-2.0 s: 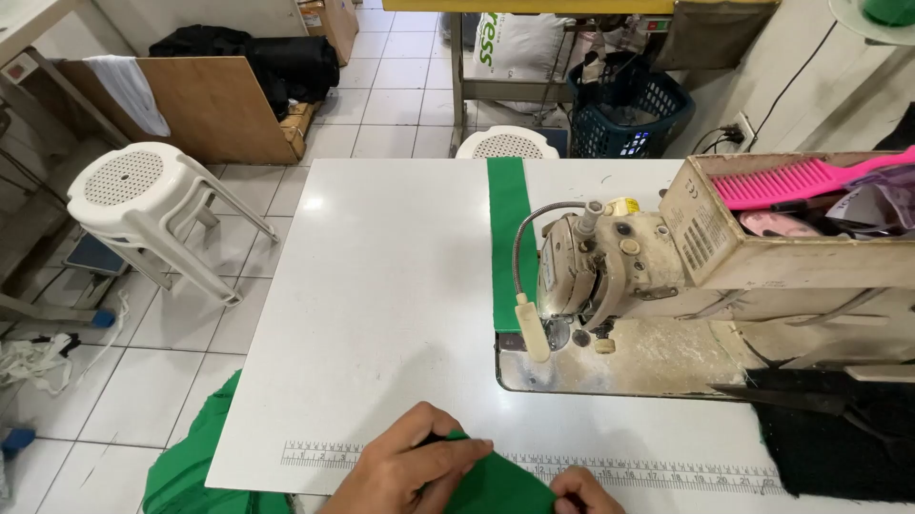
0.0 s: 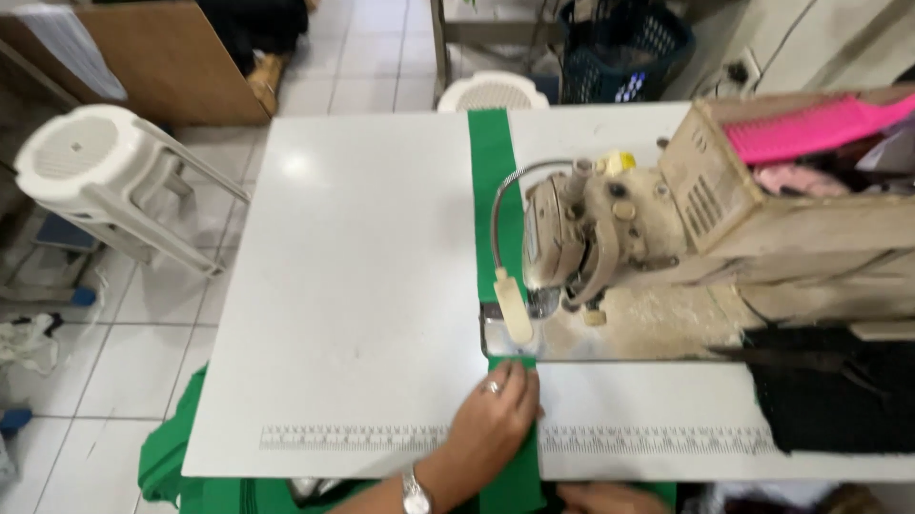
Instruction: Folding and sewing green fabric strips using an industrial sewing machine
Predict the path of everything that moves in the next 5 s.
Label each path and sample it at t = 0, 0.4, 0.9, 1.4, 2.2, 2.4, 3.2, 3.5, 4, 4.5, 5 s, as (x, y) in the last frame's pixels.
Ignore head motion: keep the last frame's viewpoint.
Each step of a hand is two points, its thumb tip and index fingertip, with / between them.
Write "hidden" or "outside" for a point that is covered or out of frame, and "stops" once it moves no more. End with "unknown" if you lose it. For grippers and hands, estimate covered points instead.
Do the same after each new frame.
green fabric strip: (515, 460) (517, 430) (522, 409) (518, 390) (512, 357) (505, 352) (518, 352) (521, 355) (521, 355) (507, 338) (503, 319)
left hand: (541, 396)/(534, 370) (537, 365)/(534, 340) (537, 346)/(529, 319) (532, 319)/(515, 296) (554, 462)/(536, 467) (500, 441)/(511, 442) (548, 402)/(549, 382) (527, 382)/(535, 363) (520, 324)/(516, 316) (572, 499)/(558, 465) (480, 419)/(492, 409)
right hand: (576, 507)/(570, 484) (552, 437)/(534, 416) (554, 411)/(535, 394) (553, 379)/(530, 360) (569, 351)/(548, 329) (561, 361)/(543, 340) (555, 443)/(544, 433) (551, 416)/(540, 405) (541, 344)/(532, 337) (538, 335)/(529, 317) (529, 363)/(515, 342)

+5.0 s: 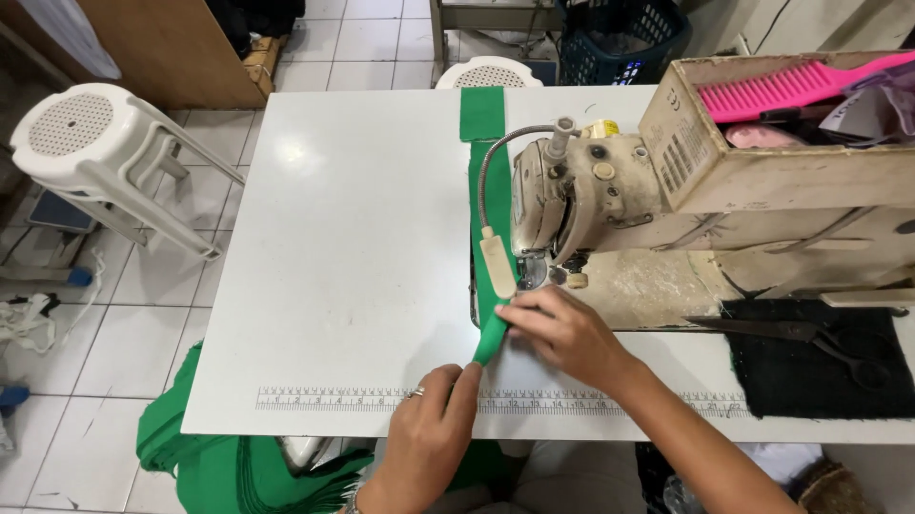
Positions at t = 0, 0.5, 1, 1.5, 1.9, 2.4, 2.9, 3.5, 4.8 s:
green fabric strip: (488, 286) (498, 306) (501, 285) (502, 309) (498, 268) (494, 271) (498, 255) (495, 270) (489, 281)
left hand: (463, 379)/(475, 369) (520, 403)/(521, 380) (514, 345)/(524, 324) (504, 293)/(505, 273) (548, 419)/(543, 402) (461, 383)/(475, 373) (514, 411)/(517, 389) (512, 340)/(520, 323) (456, 390)/(474, 383)
right hand: (513, 330)/(500, 309) (521, 376)/(522, 371) (533, 370)/(530, 367) (524, 310)/(523, 309) (529, 307)/(517, 288) (517, 322)/(502, 302) (517, 363)/(510, 357) (527, 364)/(526, 365) (523, 320)/(505, 300)

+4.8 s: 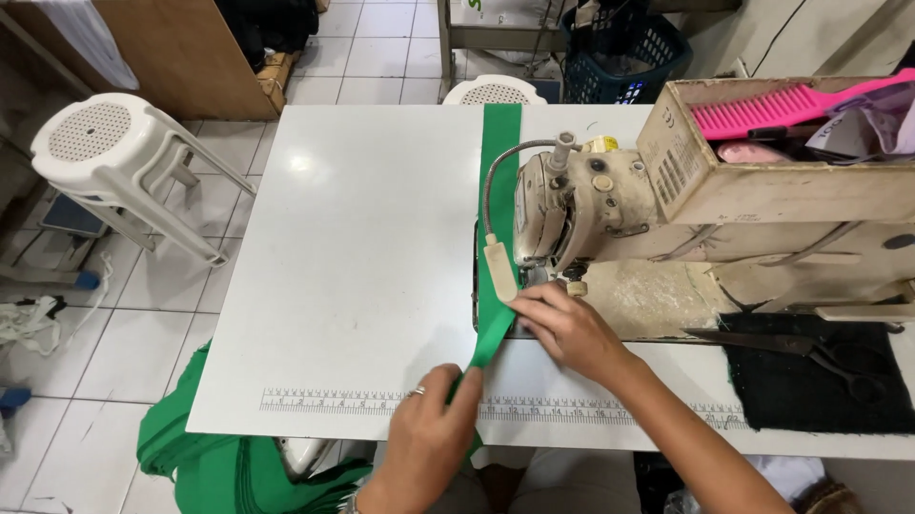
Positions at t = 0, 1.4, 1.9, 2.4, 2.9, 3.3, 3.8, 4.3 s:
left hand: (458, 386)/(476, 379) (512, 324)/(521, 309) (530, 435)/(537, 400) (462, 393)/(467, 395) (517, 434)/(523, 403) (518, 370)/(521, 357) (513, 321)/(508, 301) (543, 393)/(532, 388)
right hand: (525, 322)/(507, 302) (524, 337)/(524, 334) (531, 316)/(519, 297) (525, 326)/(505, 304) (513, 389)/(507, 375) (533, 400)/(527, 393) (522, 337)/(521, 334) (530, 317)/(519, 305)

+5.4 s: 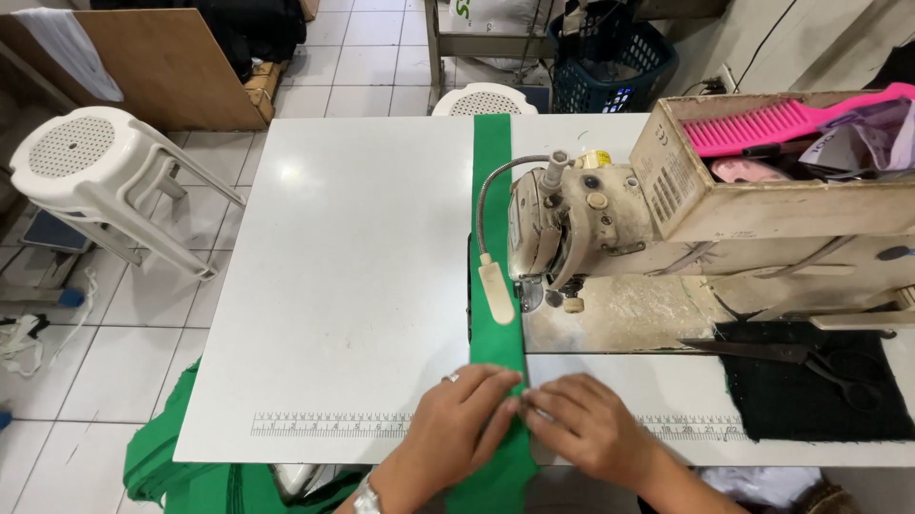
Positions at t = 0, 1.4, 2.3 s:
green fabric strip: (493, 307) (490, 276) (495, 273)
left hand: (516, 405)/(517, 377) (525, 394)/(529, 391) (529, 418)/(522, 377)
right hand: (532, 417)/(523, 408) (526, 325)/(513, 306) (520, 389)/(532, 388)

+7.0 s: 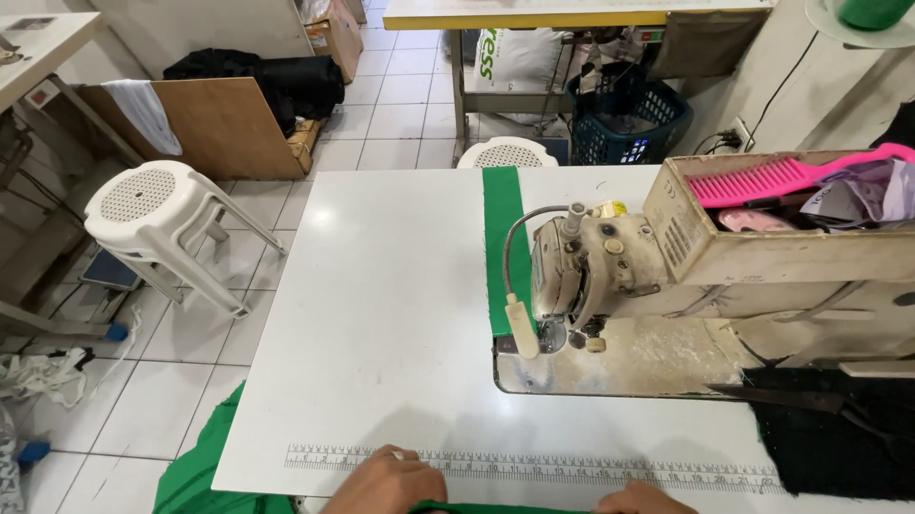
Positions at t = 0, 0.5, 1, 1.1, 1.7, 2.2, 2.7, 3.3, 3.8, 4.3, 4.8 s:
green fabric strip: (493, 508) (514, 505) (533, 503) (538, 501) (539, 499) (528, 481) (525, 459) (528, 432) (539, 425) (527, 400) (516, 395)
left hand: (457, 504)/(437, 509) outside/(535, 513) (512, 483)/(535, 480) (511, 475)/(533, 472) (519, 460)/(524, 459) (538, 416)/(534, 423) (534, 441)/(537, 413) (541, 372)/(534, 363) (549, 366)/(534, 349) (556, 452)/(569, 439) (511, 465)/(515, 468)

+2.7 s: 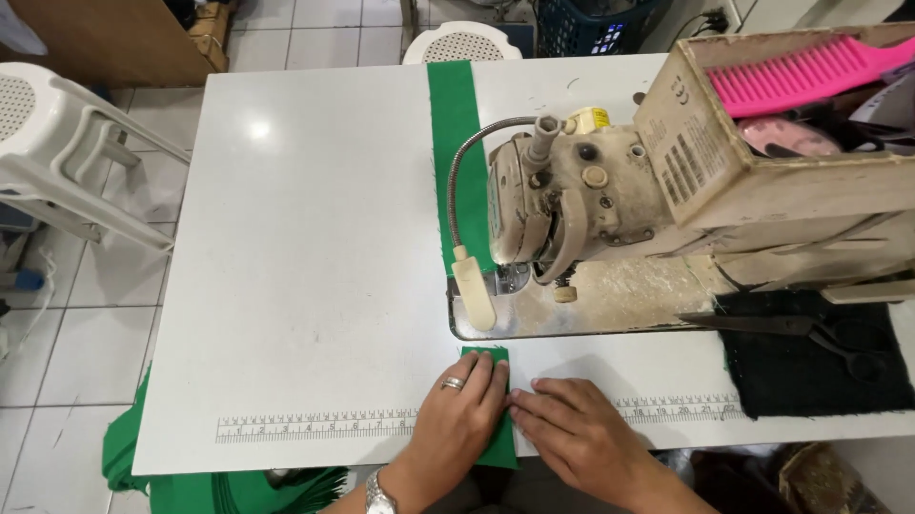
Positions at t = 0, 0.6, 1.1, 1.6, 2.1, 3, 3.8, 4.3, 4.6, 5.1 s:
green fabric strip: (492, 411) (494, 381) (506, 368) (493, 344) (480, 342) (499, 364) (496, 344) (491, 312) (482, 318) (478, 324)
left hand: (502, 390)/(504, 360) (508, 315)/(500, 304) (517, 304)/(500, 286) (525, 396)/(539, 383) (477, 418)/(482, 422) (518, 377)/(517, 366) (504, 331)/(495, 321) (494, 337)/(507, 337) (544, 449)/(516, 453) (482, 439)/(491, 427)
right hand: (526, 430)/(512, 410) (524, 359)/(511, 336) (534, 339)/(518, 314) (541, 318)/(517, 293) (536, 330)/(516, 306) (533, 412)/(524, 402) (521, 345)/(510, 341) (521, 307)/(507, 295) (515, 311)/(507, 297) (507, 361)/(481, 353)

